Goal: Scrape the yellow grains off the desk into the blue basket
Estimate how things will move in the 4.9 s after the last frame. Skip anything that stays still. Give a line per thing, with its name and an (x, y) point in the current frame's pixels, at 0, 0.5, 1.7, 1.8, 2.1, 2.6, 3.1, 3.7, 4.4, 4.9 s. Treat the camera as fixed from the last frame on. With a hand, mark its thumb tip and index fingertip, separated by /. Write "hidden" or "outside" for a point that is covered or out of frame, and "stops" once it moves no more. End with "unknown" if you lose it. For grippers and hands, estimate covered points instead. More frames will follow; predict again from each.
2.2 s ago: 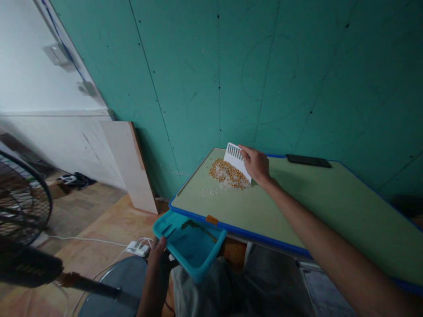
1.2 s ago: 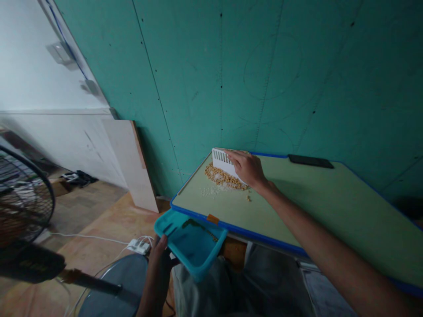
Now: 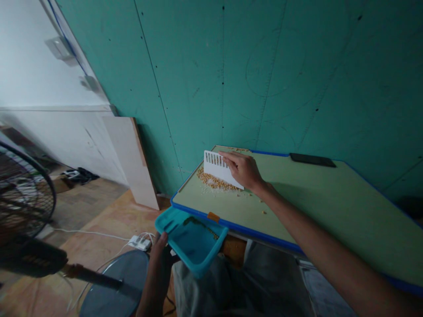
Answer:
white slotted plastic scraper: (221, 168) (221, 167) (215, 174) (215, 174) (212, 176) (211, 175) (211, 177) (209, 179) (205, 181) (203, 184)
pile of yellow grains: (217, 182) (214, 184) (210, 188) (210, 188) (208, 190) (208, 191) (207, 192) (206, 194) (203, 197) (201, 200)
right hand: (225, 159)/(215, 152) (227, 155)/(218, 149) (220, 161)/(211, 155) (219, 161)/(210, 155) (217, 163)/(208, 157) (217, 163)/(207, 157) (216, 164)/(207, 158) (213, 166)/(204, 160) (209, 168)/(199, 163) (207, 170)/(196, 165)

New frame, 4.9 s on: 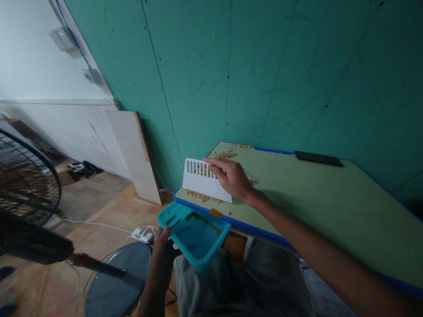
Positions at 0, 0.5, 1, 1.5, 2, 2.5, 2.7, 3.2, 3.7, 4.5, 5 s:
white slotted plastic scraper: (206, 180) (205, 180) (204, 182) (202, 183) (201, 184) (201, 184) (200, 185) stops
pile of yellow grains: (203, 196) (202, 198) (200, 199) (198, 201) (196, 202) (196, 203) (196, 203) (196, 203) stops
right hand: (210, 166)/(199, 160) (209, 167)/(198, 161) (207, 168)/(196, 163) (206, 170)/(194, 164) (205, 170)/(194, 165) stops

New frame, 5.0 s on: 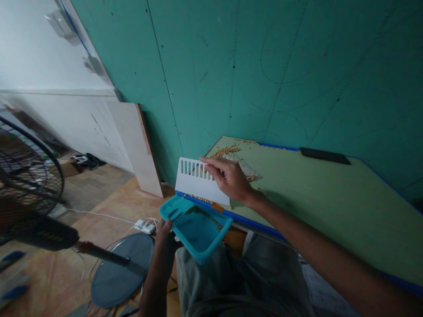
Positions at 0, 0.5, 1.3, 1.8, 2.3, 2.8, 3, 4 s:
pile of yellow grains: (201, 200) (203, 201) (228, 153) stops

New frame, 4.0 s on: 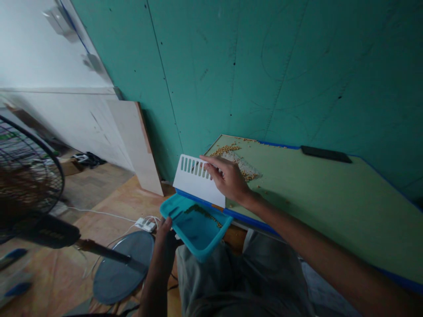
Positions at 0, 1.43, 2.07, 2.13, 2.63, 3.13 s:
white slotted plastic scraper: (200, 180) (229, 160) (237, 150) (238, 153) (249, 157) (254, 161)
blue plastic basket: (197, 226) (196, 225) (198, 223) (201, 226) (211, 238) (220, 242)
left hand: (171, 214)/(175, 208) (173, 210)/(176, 205) (172, 213)/(179, 210) (174, 216)/(179, 210) (184, 223)/(188, 211) (191, 222)/(195, 214)
right hand: (206, 165)/(195, 158) (241, 145)/(235, 141) (250, 137)/(245, 132) (250, 137)/(244, 133) (260, 140)/(253, 135) (265, 146)/(259, 142)

